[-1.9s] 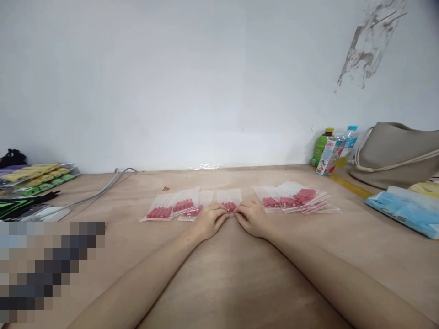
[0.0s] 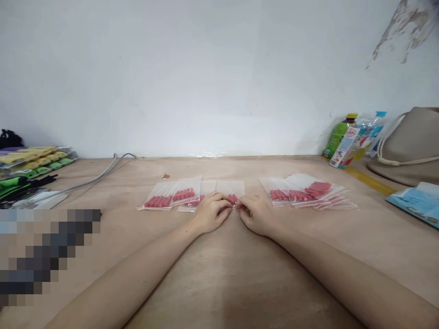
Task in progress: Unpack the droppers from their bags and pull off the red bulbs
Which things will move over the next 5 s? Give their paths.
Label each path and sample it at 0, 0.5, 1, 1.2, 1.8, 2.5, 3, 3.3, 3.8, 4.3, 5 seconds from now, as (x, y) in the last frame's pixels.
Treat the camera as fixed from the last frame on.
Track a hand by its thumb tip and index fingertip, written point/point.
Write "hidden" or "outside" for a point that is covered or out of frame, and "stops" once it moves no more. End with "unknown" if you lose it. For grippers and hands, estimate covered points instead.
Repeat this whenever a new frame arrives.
left hand: (230, 209)/(235, 209) (231, 206)/(233, 208) (232, 204)/(233, 207) (231, 205)/(234, 207) (231, 206)/(233, 208) (231, 206)/(233, 208) (231, 206)/(233, 208) (230, 206)/(233, 208) (231, 206)/(233, 209) (230, 204)/(231, 208) (226, 195)/(226, 197)

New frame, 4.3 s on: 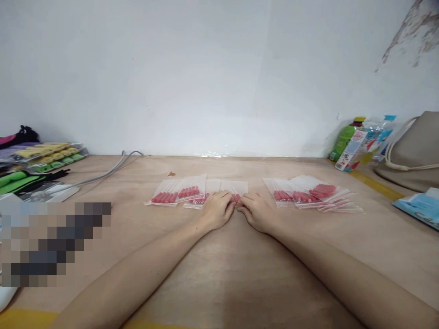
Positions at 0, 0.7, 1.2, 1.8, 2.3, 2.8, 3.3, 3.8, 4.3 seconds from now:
clear zip bag: (235, 192) (234, 192) (236, 193) (246, 202) (240, 202) stops
left hand: (233, 203)/(234, 206) (231, 194)/(230, 195) (229, 196)/(228, 188) (226, 194)/(228, 187) (233, 211)/(235, 200) (230, 208)/(230, 203) (232, 209)/(235, 201) (234, 213)/(237, 198) (230, 210)/(233, 196)
right hand: (241, 207)/(241, 211) (239, 212)/(244, 214) (254, 200)/(251, 196) (263, 212)/(253, 197) (256, 207)/(244, 196) (252, 208)/(242, 197) (249, 206)/(244, 203) (250, 197)/(247, 195) (250, 209)/(249, 202)

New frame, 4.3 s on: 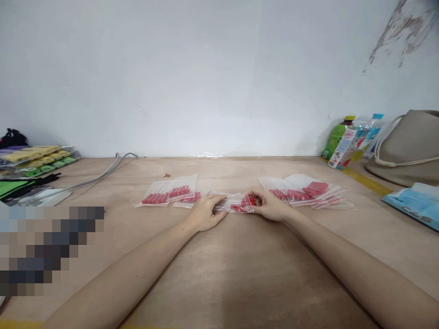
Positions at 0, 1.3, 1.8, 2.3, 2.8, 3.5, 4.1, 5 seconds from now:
bunch of red-bulb droppers: (245, 198) (258, 192) (260, 193) hidden hidden (264, 194) stops
bunch of red-bulb droppers: hidden (232, 203) (232, 202) (234, 203) (237, 207) (260, 178) (254, 191) (255, 191)
right hand: (245, 208)/(244, 202) (254, 201)/(253, 193) (255, 201)/(253, 192) (245, 206)/(244, 200) (243, 210)/(244, 205) (267, 180)/(266, 177) (253, 199)/(249, 197) (267, 191)/(266, 195)

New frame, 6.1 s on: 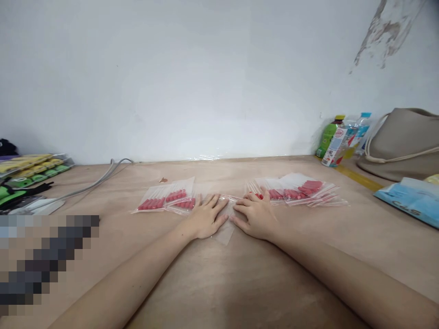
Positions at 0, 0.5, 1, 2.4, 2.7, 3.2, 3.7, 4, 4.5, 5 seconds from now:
clear zip bag: (227, 218) (224, 214) (216, 216) hidden (156, 199) stops
clear zip bag: (179, 191) (179, 191) (179, 191) (187, 189) (188, 184) (216, 192) (217, 197) stops
left hand: (227, 216)/(228, 199) (215, 199)/(216, 191) (208, 192)/(206, 185) (179, 204)/(191, 193) (186, 186)/(184, 190) (223, 206)/(225, 203) (221, 208)/(223, 211) (220, 210)/(223, 213) (221, 213)/(221, 214) (223, 213)/(220, 213)
right hand: (232, 217)/(235, 213) (222, 240)/(216, 228) (227, 238)/(221, 235) (231, 227)/(222, 220) (230, 227)/(223, 219) (238, 213)/(236, 209) (236, 210)/(233, 207) (236, 207)/(236, 211) (233, 209)/(229, 212) (232, 208)/(231, 209)

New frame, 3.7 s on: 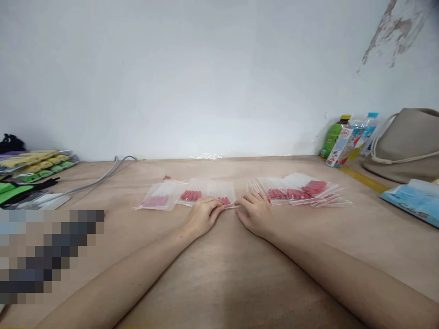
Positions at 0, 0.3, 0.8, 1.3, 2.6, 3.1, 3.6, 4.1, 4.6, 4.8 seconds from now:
clear zip bag: (220, 195) (220, 196) (221, 195) (221, 195) (223, 198) (223, 213) stops
bunch of red-bulb droppers: hidden hidden hidden hidden hidden hidden hidden (227, 212) (239, 197) (257, 179)
left hand: (224, 206)/(225, 209) (223, 208)/(225, 211) (223, 211)/(224, 212) (225, 211)/(223, 211) (217, 195)/(217, 198) (220, 209)/(227, 203) (213, 222)/(223, 203) (213, 220)/(220, 208) (211, 219)/(216, 211) (211, 219)/(217, 210)
right hand: (238, 209)/(236, 205) (239, 205)/(238, 210) (236, 207)/(231, 210) (234, 206)/(234, 207) (228, 212)/(227, 217) (240, 212)/(240, 214) (234, 220)/(233, 215) (227, 218)/(223, 213) (246, 195)/(247, 190) (264, 172)/(266, 169)

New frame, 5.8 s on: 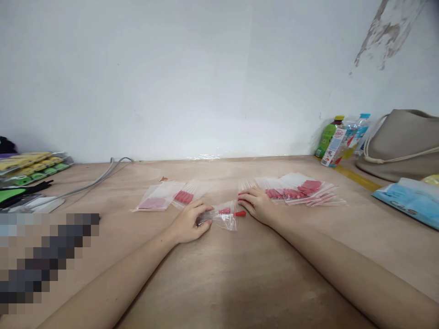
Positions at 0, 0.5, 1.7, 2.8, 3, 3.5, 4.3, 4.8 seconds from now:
clear zip bag: (219, 216) (220, 215) (221, 217) (224, 214) (227, 219) (222, 226) (163, 194) (164, 189)
bunch of red-bulb droppers: (228, 213) (229, 213) (228, 211) (259, 185) (261, 172) (248, 188) stops
left hand: (210, 221)/(215, 211) (209, 220)/(216, 211) (214, 221)/(221, 205) (217, 221)/(211, 216) (220, 220)/(227, 212) (218, 215)/(220, 213) (159, 186)/(159, 183) (186, 204)/(197, 200)
right hand: (240, 200)/(236, 200) (239, 201)/(236, 196) (234, 210)/(233, 210) (265, 175)/(265, 176) (267, 170)/(268, 167) (248, 197)/(244, 194) (245, 200)/(243, 197) (246, 200)/(243, 197)

